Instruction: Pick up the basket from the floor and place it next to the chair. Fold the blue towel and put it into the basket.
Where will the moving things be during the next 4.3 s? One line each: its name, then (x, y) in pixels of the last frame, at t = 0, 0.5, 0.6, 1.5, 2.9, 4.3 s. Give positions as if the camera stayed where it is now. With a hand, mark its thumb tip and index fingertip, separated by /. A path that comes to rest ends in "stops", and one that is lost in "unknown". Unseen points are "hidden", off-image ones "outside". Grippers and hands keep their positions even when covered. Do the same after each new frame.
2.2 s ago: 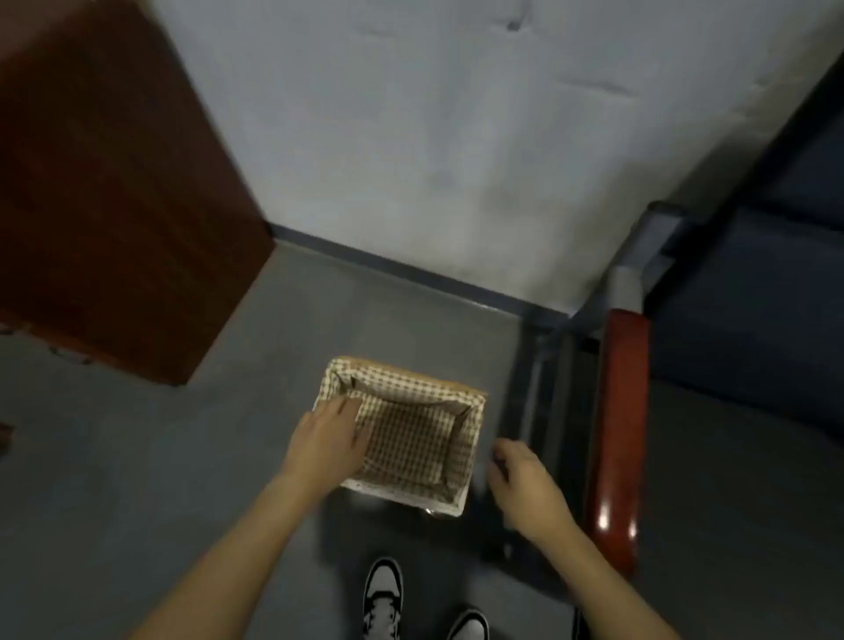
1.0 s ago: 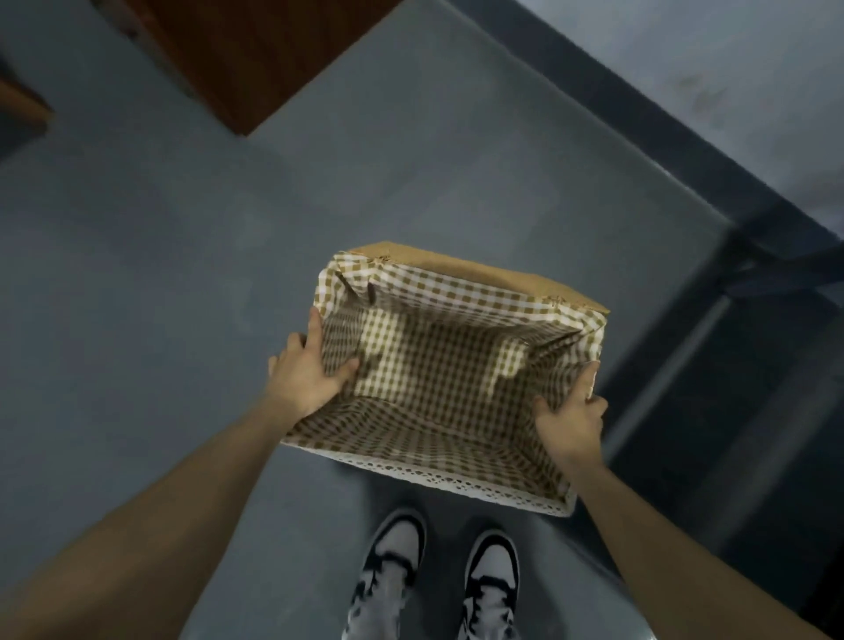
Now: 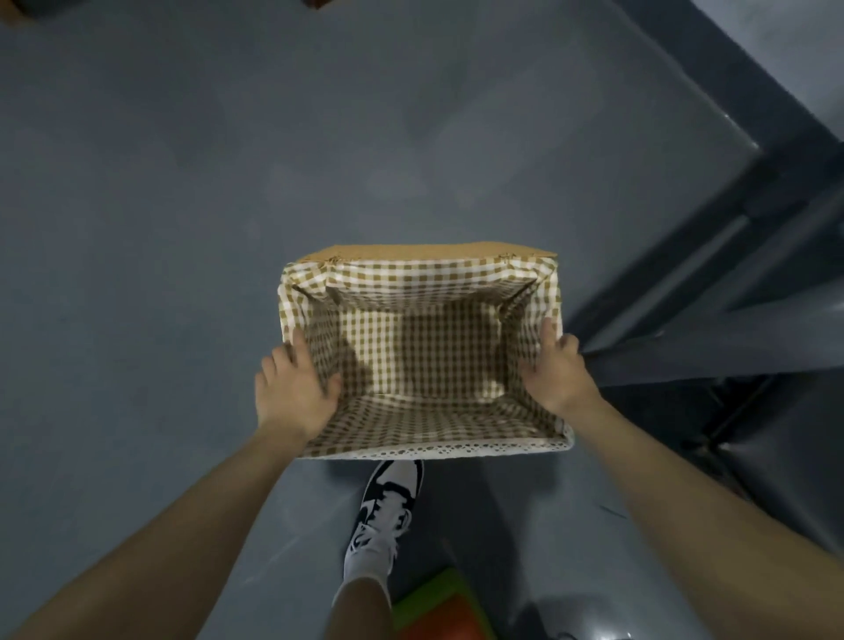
basket with checkered lining: (426, 354) (562, 299) stops
left hand: (338, 370)/(292, 327) outside/(806, 368) outside outside outside unknown
right hand: (522, 358)/(551, 312) outside outside outside outside outside

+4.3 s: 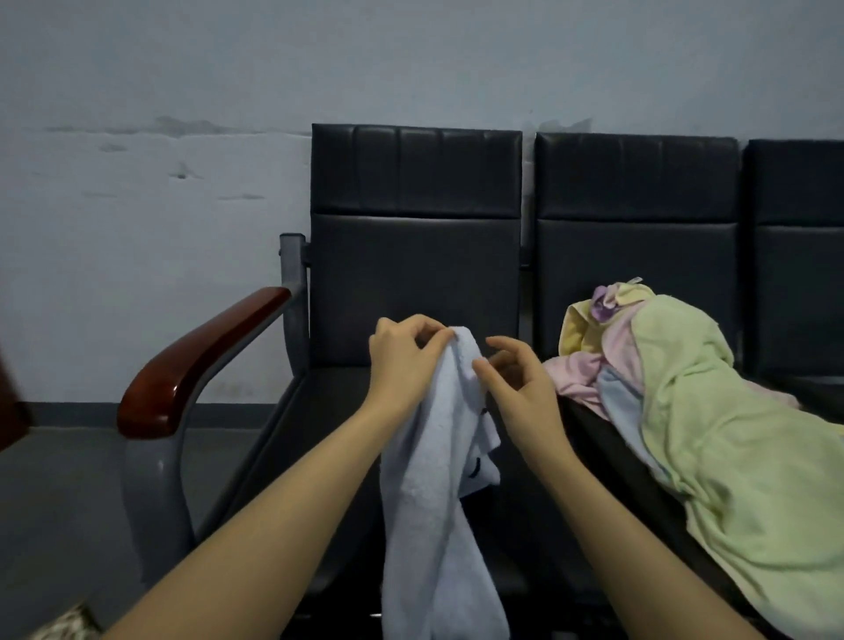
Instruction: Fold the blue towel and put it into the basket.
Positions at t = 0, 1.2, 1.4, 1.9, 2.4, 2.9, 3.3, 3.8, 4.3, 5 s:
light blue striped towel: (435, 482) (423, 489) (416, 485) (415, 485) (405, 394) (408, 366) (408, 406) (427, 336) (414, 329) (415, 436)
left hand: (451, 326)/(456, 335) (391, 402)/(392, 400) (392, 432)/(384, 421) (407, 418)/(409, 413) (351, 263)/(365, 250) (310, 240)/(308, 225) (305, 294)/(305, 306) (335, 229)/(338, 235) (329, 298)/(332, 302) (386, 416)/(379, 402)
right hand: (476, 365)/(484, 343) (427, 406)/(442, 396) (409, 434)/(422, 408) (434, 424)/(432, 414) (486, 292)/(478, 278) (547, 233)/(545, 213) (550, 308)/(541, 307) (531, 234)/(527, 233) (519, 295)/(515, 289) (460, 418)/(461, 403)

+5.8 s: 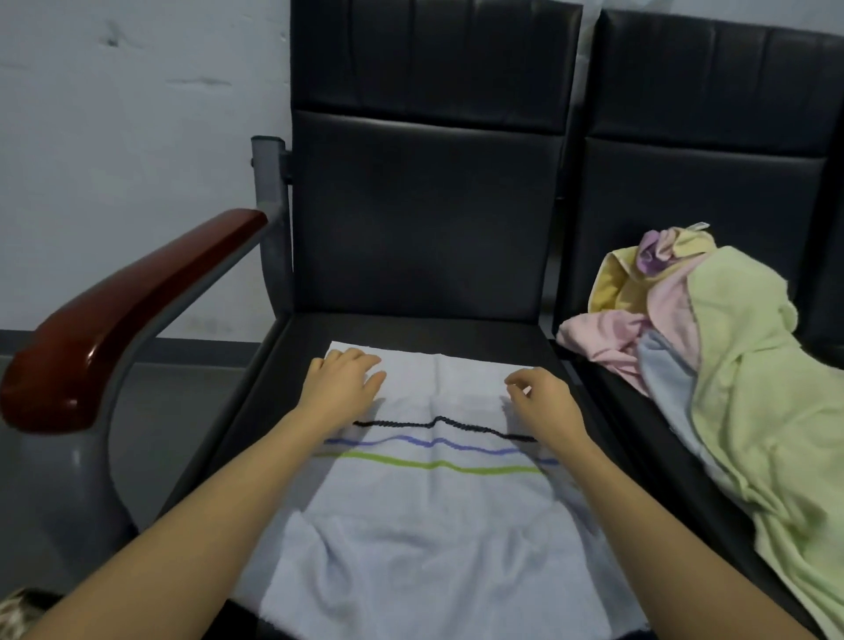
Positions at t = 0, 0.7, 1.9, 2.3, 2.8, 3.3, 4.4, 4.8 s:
light blue striped towel: (435, 495) (436, 457) (432, 500) (434, 492) (449, 375) (478, 372) (478, 356) (489, 252)
left hand: (381, 368)/(379, 351) (362, 321)/(365, 324) (362, 397)/(363, 396) (360, 355)/(356, 358) (340, 177)/(348, 168) (346, 208)/(317, 206) (288, 130)/(291, 134) (299, 71)/(310, 73)
right hand: (515, 384)/(506, 382) (523, 349)/(515, 347) (511, 419)/(513, 421) (539, 378)/(540, 379) (659, 200)/(644, 210) (730, 206)/(726, 208) (732, 165)/(727, 162) (719, 127)/(712, 117)

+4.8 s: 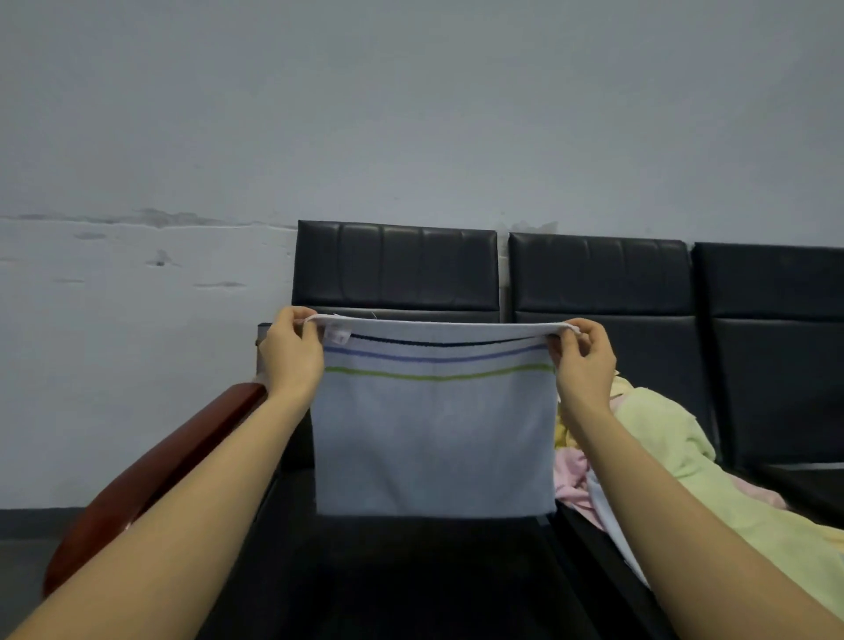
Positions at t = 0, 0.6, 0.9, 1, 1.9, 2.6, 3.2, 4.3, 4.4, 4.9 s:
light blue striped towel: (435, 420) (434, 574) (430, 595) (428, 593) (422, 574) outside outside outside outside outside
left hand: (308, 317)/(314, 316) (296, 503)/(300, 501) (302, 529)/(308, 529) (304, 520)/(309, 518) (414, 549)/(405, 521) (376, 623)/(365, 582) (280, 611)/(289, 582) (488, 574)/(486, 548) (461, 580)/(460, 557) (435, 623)/(430, 580)
right hand: (568, 333)/(561, 328) (564, 504)/(558, 503) (547, 542)/(536, 539) (546, 535)/(537, 534) (516, 518)/(513, 488) (454, 620)/(452, 601) outside/(393, 603) (510, 602)/(516, 584) (512, 603)/(510, 571) (491, 580)/(486, 573)

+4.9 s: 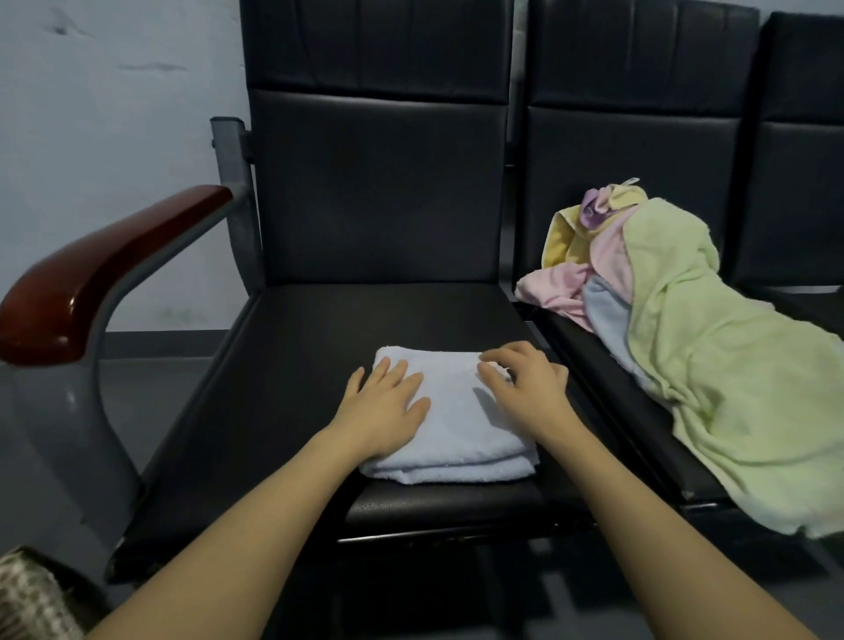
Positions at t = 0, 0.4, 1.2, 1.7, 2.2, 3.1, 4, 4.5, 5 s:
light blue striped towel: (451, 416) (443, 419) (446, 419) (451, 404) (447, 374) (438, 409) (437, 422) (347, 434) hidden
left hand: (426, 395)/(421, 365) (433, 445)/(409, 412) (386, 444)/(390, 434) (391, 359)/(375, 330) (397, 333)/(391, 330) (403, 371)/(410, 355) (404, 379)/(410, 352) (317, 307)/(324, 260) outside
right hand: (482, 360)/(477, 357) (467, 453)/(479, 435) (499, 456)/(499, 447) (509, 380)/(505, 381) (494, 360)/(496, 362) (469, 383)/(462, 394) (459, 422)/(442, 401) (402, 387)/(365, 358) outside

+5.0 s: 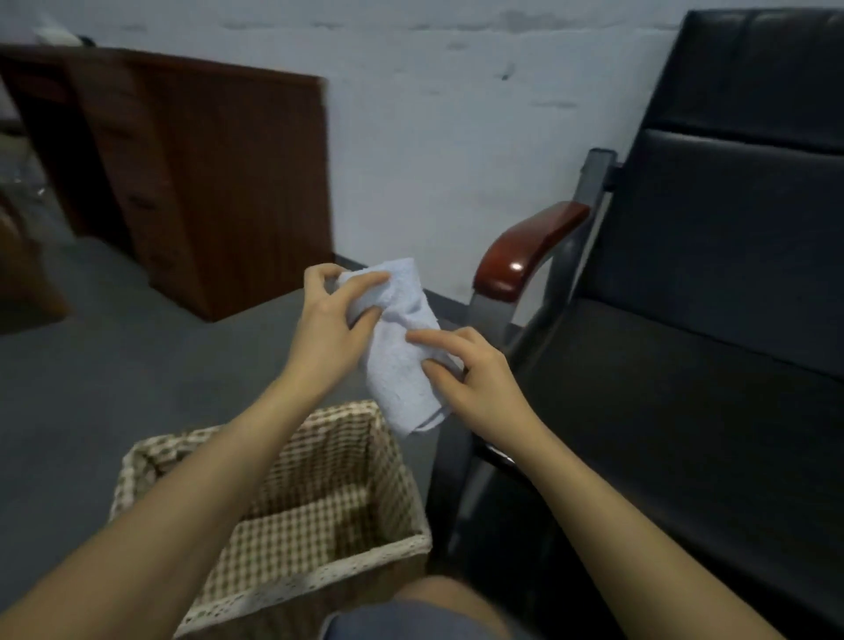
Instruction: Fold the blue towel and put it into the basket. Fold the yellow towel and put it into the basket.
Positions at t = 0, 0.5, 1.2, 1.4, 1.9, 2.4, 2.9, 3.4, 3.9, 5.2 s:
light blue striped towel: (400, 346) (236, 504) (208, 571) (197, 576) (209, 578) hidden hidden hidden hidden hidden
left hand: (377, 308)/(384, 277) (226, 490)/(231, 474) (224, 547)/(226, 520) (238, 518)/(242, 496) (379, 356)/(384, 331) (843, 366)/outside outside outside outside outside
right hand: (427, 364)/(409, 336) (257, 509)/(241, 499) (253, 546)/(237, 534) (261, 507)/(254, 492) (404, 363)/(404, 341) outside outside outside outside outside

